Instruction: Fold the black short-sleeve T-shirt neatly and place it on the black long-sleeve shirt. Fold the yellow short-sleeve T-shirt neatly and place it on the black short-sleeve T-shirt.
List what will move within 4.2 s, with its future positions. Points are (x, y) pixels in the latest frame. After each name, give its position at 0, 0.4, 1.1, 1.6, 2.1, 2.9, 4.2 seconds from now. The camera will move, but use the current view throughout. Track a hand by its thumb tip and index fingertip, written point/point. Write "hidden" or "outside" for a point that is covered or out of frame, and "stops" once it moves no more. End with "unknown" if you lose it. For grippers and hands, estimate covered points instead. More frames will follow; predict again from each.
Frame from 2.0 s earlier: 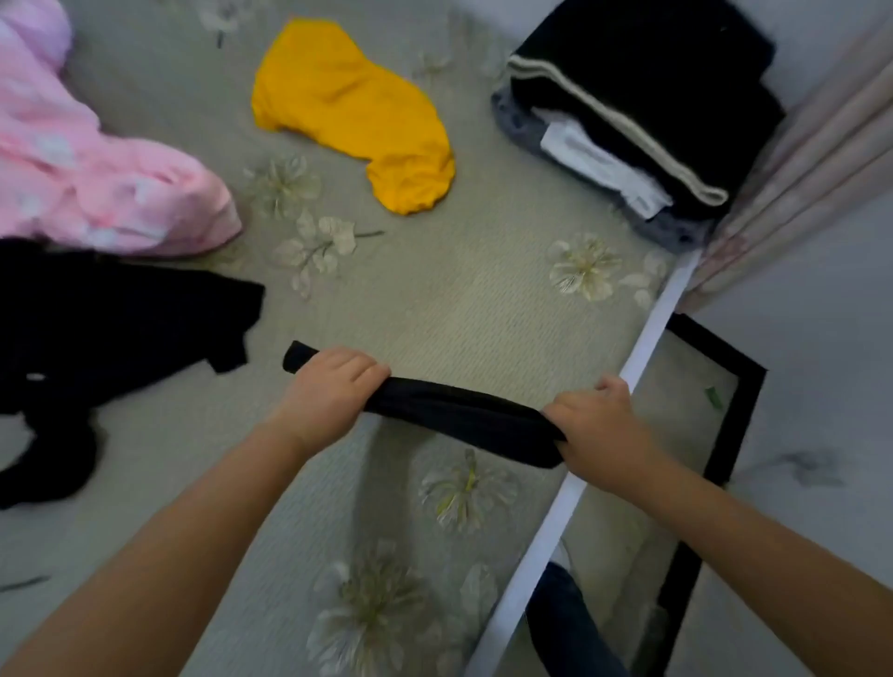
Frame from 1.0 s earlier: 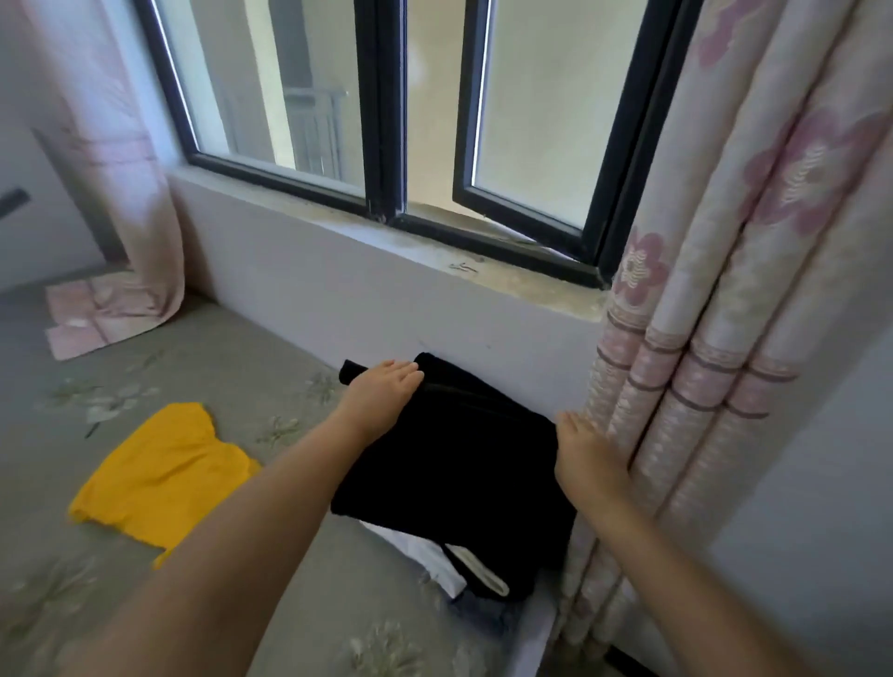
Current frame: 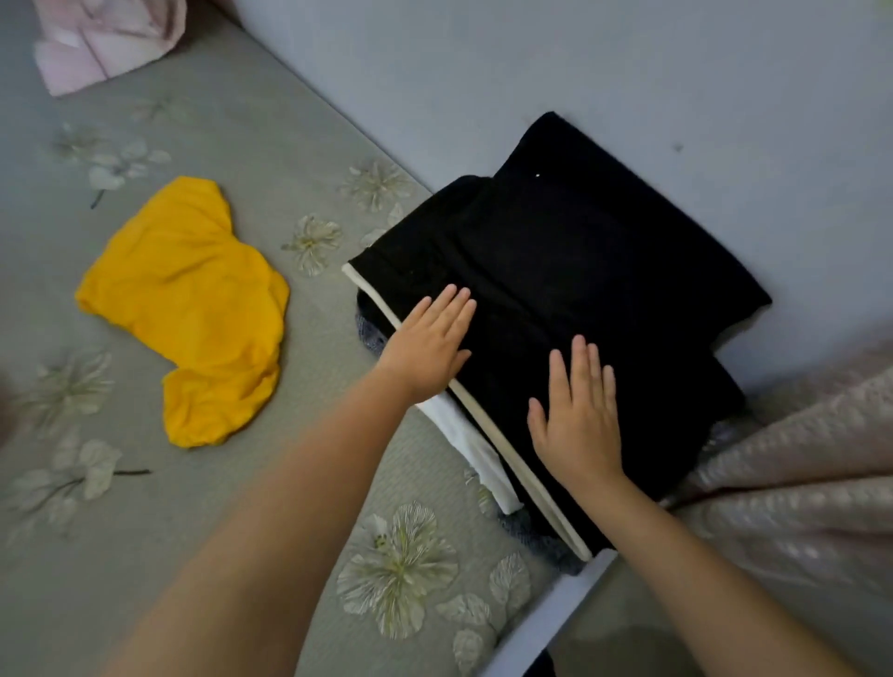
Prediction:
yellow short-sleeve T-shirt: (195, 300) (195, 300) (225, 307) (182, 367) (211, 452) (280, 466) (149, 574)
left hand: (470, 345)/(471, 291) (168, 516)/(137, 470) (94, 624)/(64, 604) (84, 626)/(67, 601) (221, 647)/(240, 614) (323, 606)/(337, 583) outside
right hand: (533, 414)/(556, 364) (284, 470)/(277, 426) (215, 437)/(219, 409) (228, 502)/(205, 520) (337, 619)/(305, 649) (434, 588)/(443, 548) (193, 574)/(202, 578)

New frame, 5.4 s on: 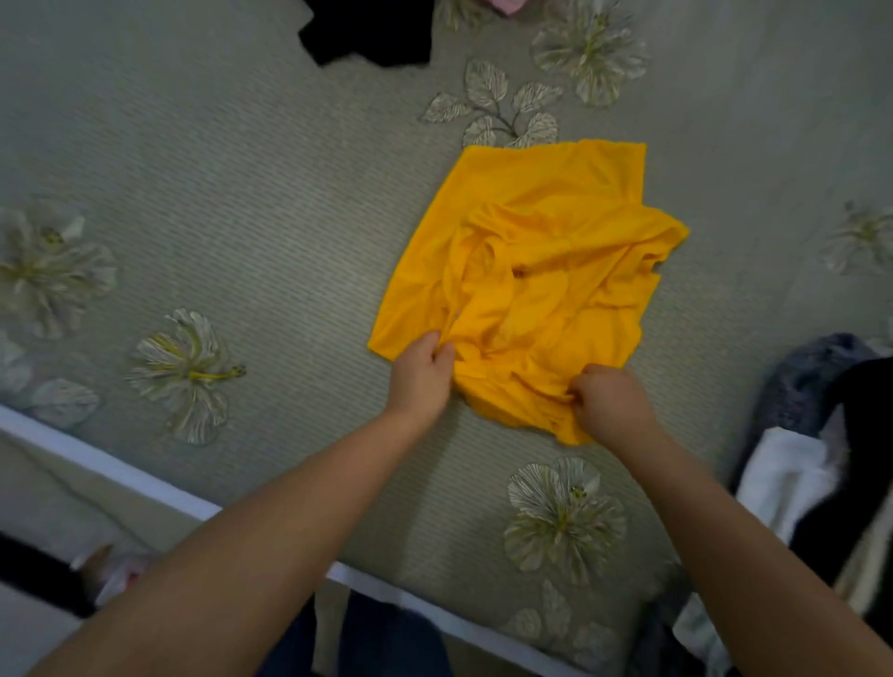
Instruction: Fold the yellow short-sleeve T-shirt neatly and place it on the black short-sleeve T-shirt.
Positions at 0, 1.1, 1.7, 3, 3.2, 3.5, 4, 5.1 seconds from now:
yellow short-sleeve T-shirt: (530, 279) (405, 344) hidden hidden hidden hidden hidden (450, 290)
left hand: (445, 344)/(448, 365) (218, 313)/(229, 302) unknown
right hand: (573, 392)/(566, 390) (471, 233)/(463, 224) unknown

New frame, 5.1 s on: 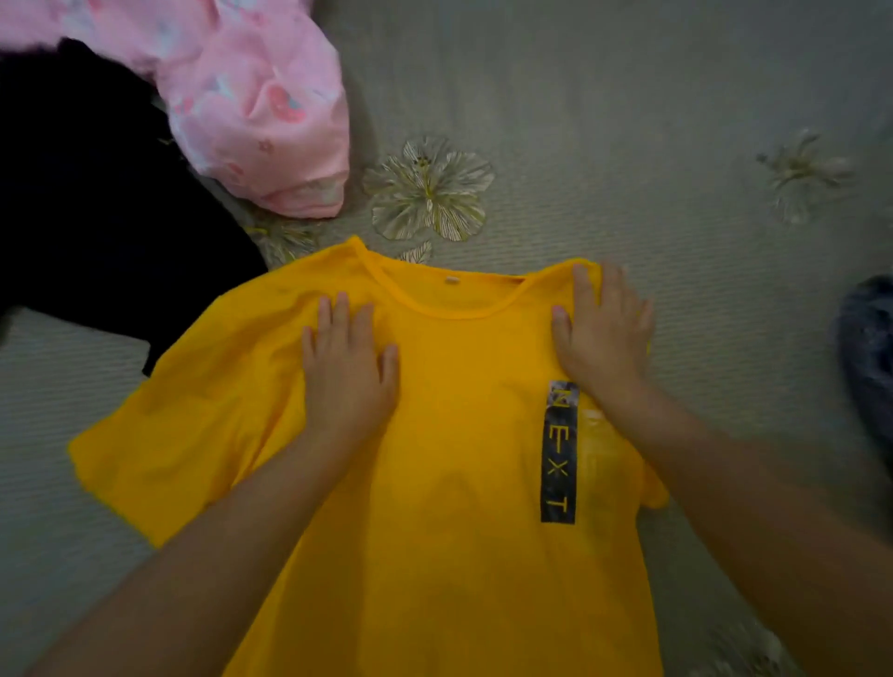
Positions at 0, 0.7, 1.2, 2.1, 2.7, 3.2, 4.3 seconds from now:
yellow short-sleeve T-shirt: (453, 523) (460, 526) (454, 503) (454, 559) (455, 570) (510, 578) (431, 601)
left hand: (385, 340)/(357, 300) (410, 366)/(372, 325) (408, 368)/(372, 343) (447, 371)/(423, 320) (590, 425)/(536, 367) (613, 415)/(534, 370) (147, 515)/(96, 523)
right hand: (556, 307)/(582, 264) (508, 268)/(530, 262) (558, 195)/(547, 200) (807, 408)/(796, 423) (717, 475)/(750, 492) (759, 427)/(832, 431) (382, 492)/(392, 439)

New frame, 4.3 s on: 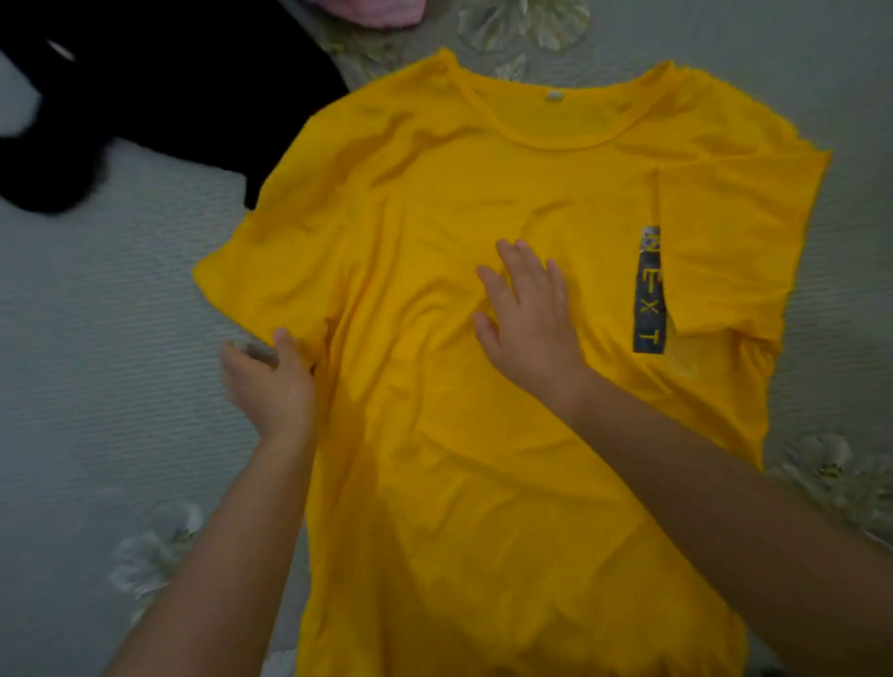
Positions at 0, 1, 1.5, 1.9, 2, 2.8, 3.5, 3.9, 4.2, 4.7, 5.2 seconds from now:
yellow short-sleeve T-shirt: (523, 405) (455, 377) (483, 388) (493, 387) (480, 380) (455, 374) (517, 399) (517, 396) (515, 407) (526, 400) (549, 431)
left hand: (270, 330)/(227, 337) (264, 188)/(261, 210) (302, 318)/(272, 277) (344, 369)/(354, 354) (332, 373)/(344, 344) (336, 361)/(325, 350) (390, 427)/(366, 377) outside outside/(434, 672) outside/(449, 654) outside/(461, 609)
right hand: (477, 313)/(483, 267) (392, 259)/(410, 233) (419, 220)/(435, 201) (465, 226)/(474, 187) (415, 194)/(420, 140) (340, 144)/(354, 123) (607, 510)/(620, 459) outside outside outside/(779, 656) (795, 617)/(801, 629)

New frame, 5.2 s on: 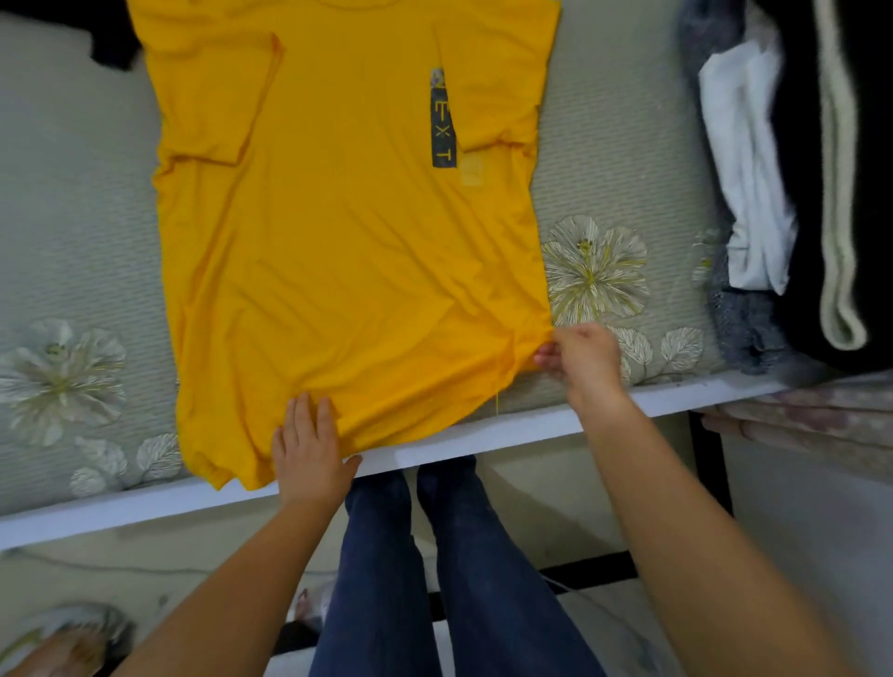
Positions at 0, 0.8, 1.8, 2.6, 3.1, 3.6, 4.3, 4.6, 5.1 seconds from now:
yellow short-sleeve T-shirt: (356, 209) (332, 211) (318, 236) (304, 303) (344, 187) (356, 163) (354, 157) (355, 172) (352, 160)
left hand: (360, 448)/(317, 392) (269, 458)/(272, 410) (209, 465)/(224, 447) (62, 323)/(89, 317) (99, 56)/(108, 55) (216, 55)/(197, 7) (360, 271)/(339, 290) (359, 274)/(337, 279) (150, 281)/(149, 288)
right hand: (552, 338)/(549, 337) (496, 302)/(489, 296) (558, 429)/(556, 448) (560, 327)/(556, 333) (568, 66)/(569, 84) (509, 80)/(526, 36) (526, 282)/(518, 296) (553, 294)/(551, 315) (428, 287)/(438, 265)

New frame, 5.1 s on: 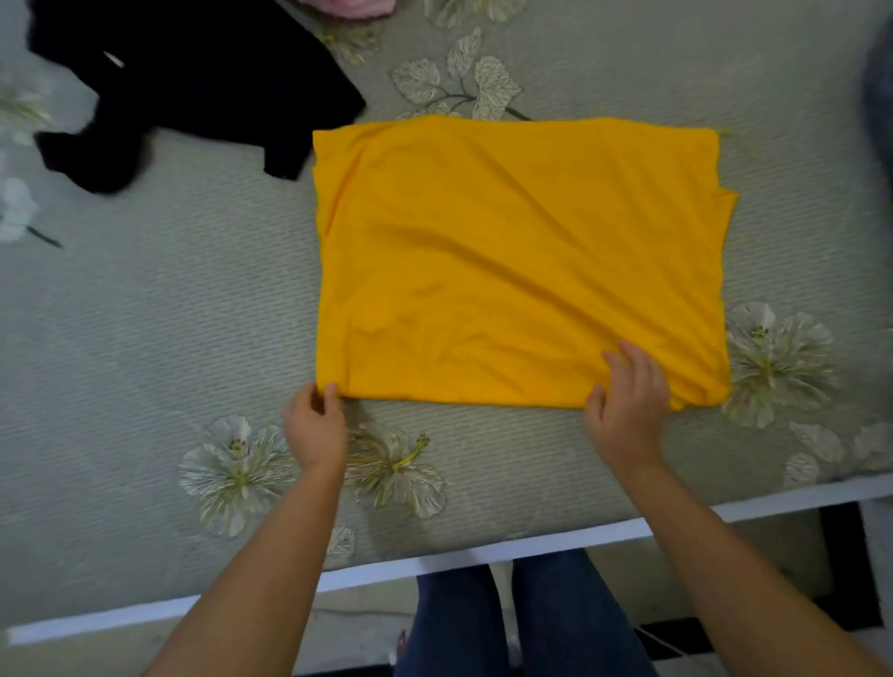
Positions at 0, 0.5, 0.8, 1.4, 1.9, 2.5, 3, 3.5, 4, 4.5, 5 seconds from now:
yellow short-sleeve T-shirt: (519, 262) (512, 265) (517, 267) (582, 295) (491, 277) (412, 269) (421, 264) (412, 268) (406, 333) (425, 358) (675, 478)
left hand: (324, 384)/(317, 386) (296, 397)/(287, 385) (478, 310)/(485, 275) (699, 194)/(705, 194) (451, 162)/(464, 153) (302, 191)/(342, 166) (330, 256)/(368, 222) (328, 283)/(334, 283) (317, 366)/(334, 356) (319, 380)/(343, 362) (619, 371)/(713, 341)
right hand: (602, 393)/(607, 365) (566, 378)/(580, 355) (687, 351)/(731, 341) (699, 354)/(699, 361) (466, 376)/(479, 369) (298, 367)/(304, 381) (311, 333)/(337, 329) (364, 370)/(387, 357) (352, 428)/(409, 393) (426, 453)/(442, 432) (792, 544)/(845, 465)

